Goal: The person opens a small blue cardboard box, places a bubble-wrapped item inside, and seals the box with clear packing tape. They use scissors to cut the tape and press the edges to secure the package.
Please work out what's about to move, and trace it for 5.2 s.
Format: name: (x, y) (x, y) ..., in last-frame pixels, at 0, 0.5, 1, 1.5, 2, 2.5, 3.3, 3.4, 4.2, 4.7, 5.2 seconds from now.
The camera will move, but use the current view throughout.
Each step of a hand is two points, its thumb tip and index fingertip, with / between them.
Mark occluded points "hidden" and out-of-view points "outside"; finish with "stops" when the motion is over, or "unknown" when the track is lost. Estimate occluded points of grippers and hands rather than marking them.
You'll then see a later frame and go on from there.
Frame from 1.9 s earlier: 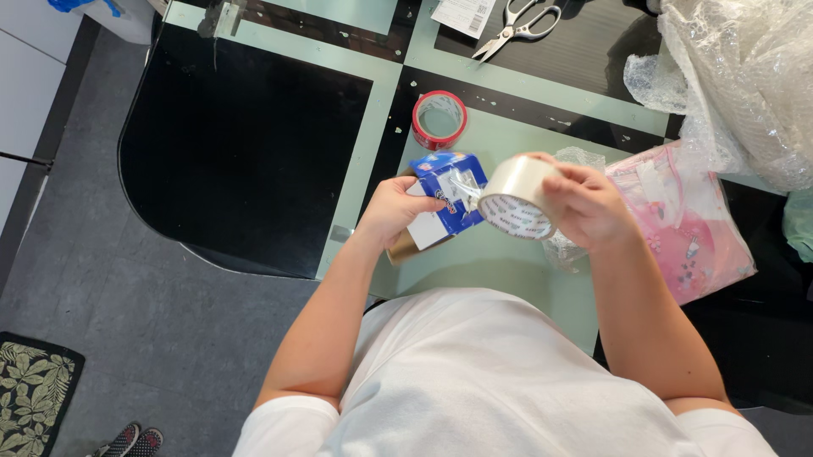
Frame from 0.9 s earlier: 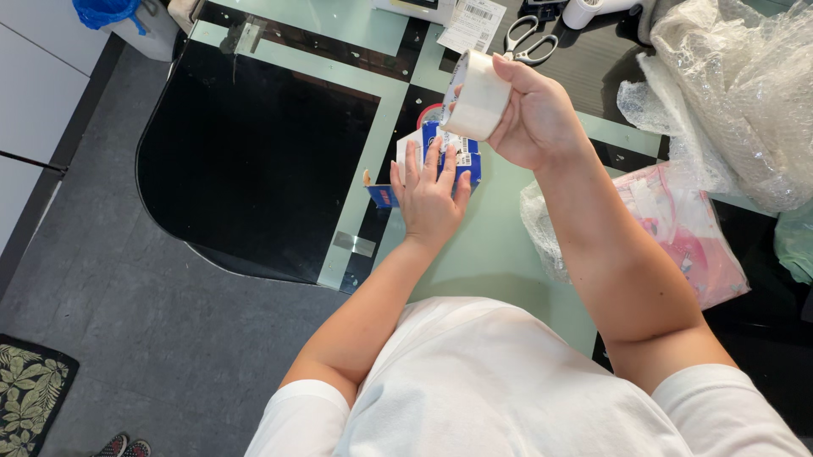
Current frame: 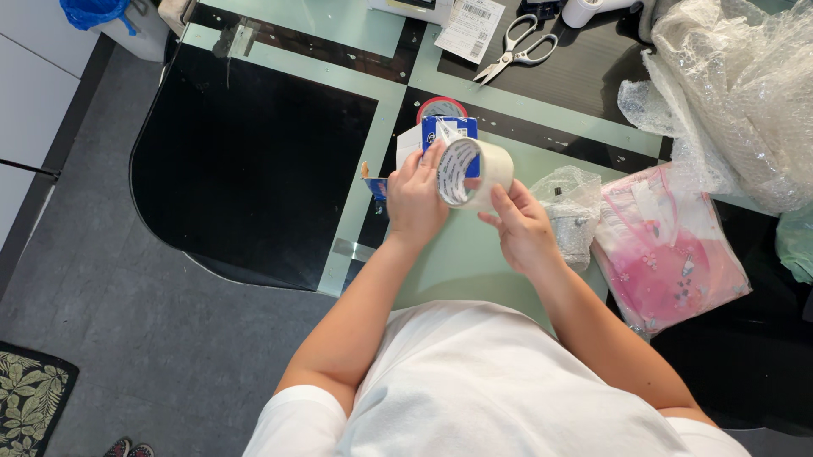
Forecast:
small blue cardboard box: (434, 147) (453, 164) (459, 164) (462, 169) (461, 190) (468, 197) stops
clear packing tape roll: (474, 174) (489, 193) (497, 193) (516, 215) (533, 204) (553, 189) (559, 181) stops
left hand: (448, 184)/(439, 152) (450, 198)/(473, 118) (475, 196)/(467, 132) (467, 200)/(468, 135) (451, 216)/(481, 134) (465, 231)/(490, 151) (477, 232)/(489, 155) (479, 230)/(489, 155) (485, 226)/(484, 155) (480, 199)/(482, 153) (478, 192)/(483, 152)
right hand: (499, 190)/(486, 175) (523, 197)/(497, 177) (520, 194)/(510, 204) (542, 210)/(525, 215) (561, 192)/(548, 199) (571, 184)/(575, 196) (572, 176)/(578, 186) (575, 175)/(576, 183) (573, 176)/(582, 186) (576, 167)/(579, 175) (575, 168)/(582, 178)

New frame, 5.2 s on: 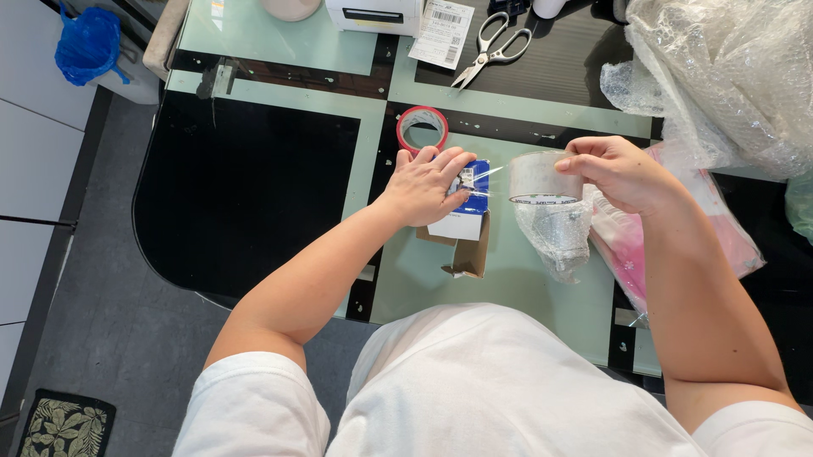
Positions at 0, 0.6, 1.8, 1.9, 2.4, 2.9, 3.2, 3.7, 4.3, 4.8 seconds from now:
clear packing tape roll: (546, 178) (544, 182) (544, 179) (543, 179) (538, 171) (544, 175) (515, 192) (486, 125) stops
left hand: (467, 197)/(468, 157) (465, 190)/(477, 157) (476, 207)/(476, 158) (471, 188)/(476, 157) (465, 188)/(475, 159) (461, 185)/(473, 158) (464, 212)/(467, 152) (453, 180)/(457, 145) (434, 174)/(435, 153) (460, 192)/(443, 150)
right hand: (561, 164)/(569, 173) (555, 173)/(561, 181) (557, 168)/(559, 174) (558, 167)/(559, 174) (545, 171)/(557, 166) (553, 163)/(555, 170) (533, 172)/(531, 174) (476, 187)/(487, 167) (462, 265)/(458, 254) (468, 184)/(450, 178)

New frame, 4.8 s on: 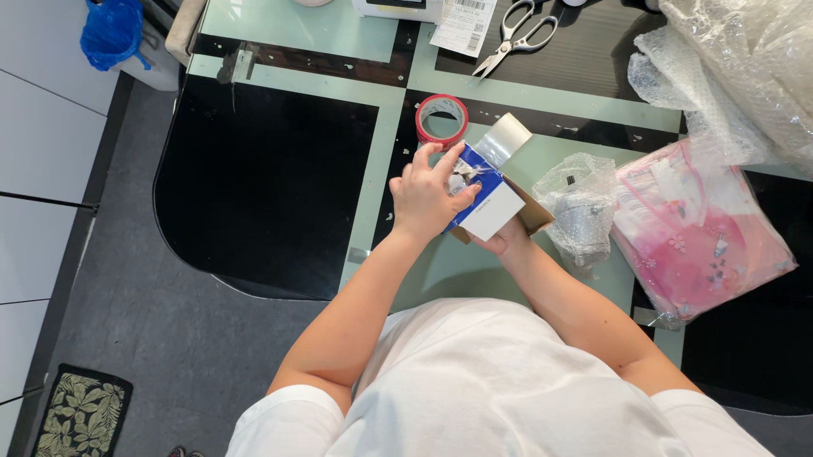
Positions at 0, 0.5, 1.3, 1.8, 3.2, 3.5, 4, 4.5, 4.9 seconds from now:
small blue cardboard box: (483, 197) (481, 196) (467, 192) (465, 190) (453, 201) (450, 201) (456, 201) stops
left hand: (476, 192)/(459, 148) (471, 194)/(455, 155) (460, 187)/(456, 182) (459, 179)/(456, 173) (441, 209)/(449, 167) (437, 201)/(439, 175) (445, 208)/(441, 182) (452, 212)/(439, 178) (455, 222)/(440, 175)
right hand: (484, 182)/(466, 176) (480, 183)/(461, 176) (476, 183)/(457, 178) (471, 181)/(453, 179) (464, 195)/(448, 192) (458, 192)/(443, 188) (460, 187)/(445, 187) (515, 168)/(452, 178) (476, 177)/(449, 175)

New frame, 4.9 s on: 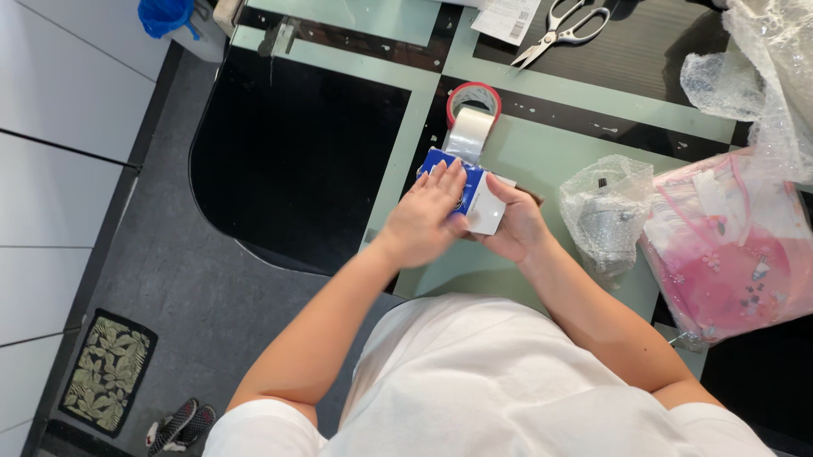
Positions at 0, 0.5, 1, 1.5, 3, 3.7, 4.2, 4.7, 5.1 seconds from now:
small blue cardboard box: (470, 193) (468, 218) (494, 223) (485, 216) (502, 203) (501, 212) (502, 226) (520, 221) (492, 216)
clear packing tape roll: (471, 128) (471, 128) (504, 153) (483, 146) (501, 139) (505, 158) (505, 158) (492, 164) (446, 164)
left hand: (465, 220)/(455, 171) (467, 180)/(449, 128) (487, 225)/(468, 162) (480, 254)/(441, 175) (491, 213)/(455, 158) (497, 208)/(454, 153) (545, 211)/(500, 148) (480, 214)/(439, 158) (440, 196)/(420, 150)
right hand: (492, 175)/(466, 171) (488, 188)/(466, 177) (508, 223)/(483, 200) (532, 223)/(497, 204) (496, 222)/(499, 194) (505, 193)/(481, 197) (511, 222)/(476, 205) (480, 232)/(471, 201) (486, 281)/(475, 260)

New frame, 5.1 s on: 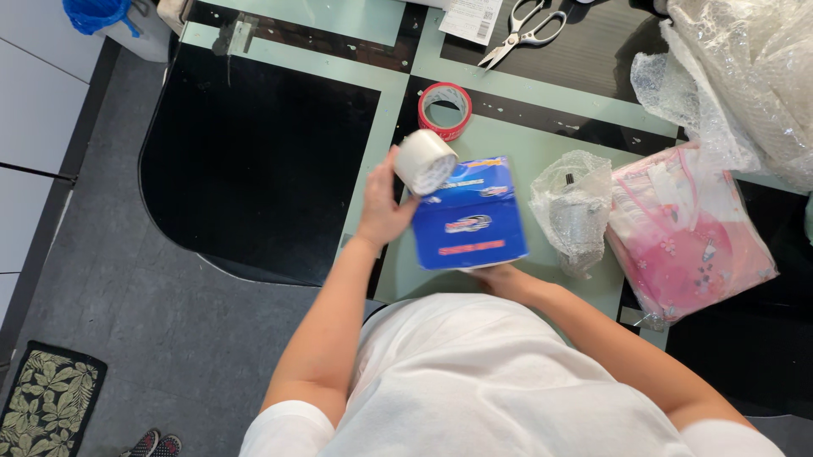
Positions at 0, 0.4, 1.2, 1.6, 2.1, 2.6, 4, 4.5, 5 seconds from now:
small blue cardboard box: (466, 213) (388, 220) (337, 253) (339, 230) (367, 207) (410, 174) (480, 199) (502, 199) (507, 197)
clear packing tape roll: (426, 161) (413, 146) (403, 181) (404, 177) (416, 196) (418, 236) (442, 275) (466, 272) (472, 268)
silver scissors: (522, 34) (522, 34) (533, 74) (598, 62) (455, 171) (482, 165) (550, 305) (555, 308) (562, 300)
left hand: (416, 195)/(395, 149) (378, 156)/(402, 115) (423, 226)/(375, 184) (422, 214)/(374, 166) (434, 237)/(411, 171) (438, 238)/(421, 193) (442, 275)/(453, 197) (461, 278)/(472, 197) (465, 277)/(480, 197)
right hand: (463, 276)/(450, 257) (551, 121)/(547, 97) (552, 106)/(564, 71) (601, 54)/(582, 80) (438, 203)/(443, 176) (469, 207)/(477, 174) (554, 339)/(528, 300) (551, 314)/(532, 308) (562, 304)/(536, 301)

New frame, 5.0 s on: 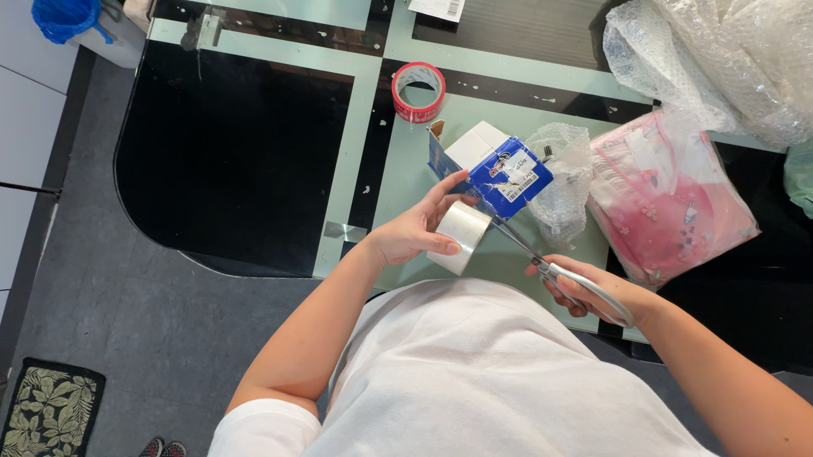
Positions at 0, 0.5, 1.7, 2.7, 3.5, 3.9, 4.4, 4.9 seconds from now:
small blue cardboard box: (492, 169) (502, 169) (490, 166) (483, 160) (463, 155) (455, 143) stops
clear packing tape roll: (457, 237) (463, 235) (452, 227) (379, 211) (377, 209) (367, 218) (372, 213) (376, 213)
silver scissors: (554, 269) (529, 242) (519, 237) (478, 244) stops
left hand: (455, 253)/(465, 173) (459, 250)/(474, 173) (450, 238)/(470, 163) (389, 229)/(390, 171) (387, 233)/(375, 165) (377, 233)/(349, 164) (384, 231)/(353, 157) (389, 232)/(358, 156)
right hand: (555, 274)/(529, 275) (522, 248)/(503, 242) (512, 252)/(498, 240) (484, 171)/(521, 129) (475, 198)/(524, 108) (463, 162)/(510, 86) (474, 182)/(513, 95) (467, 182)/(522, 111)

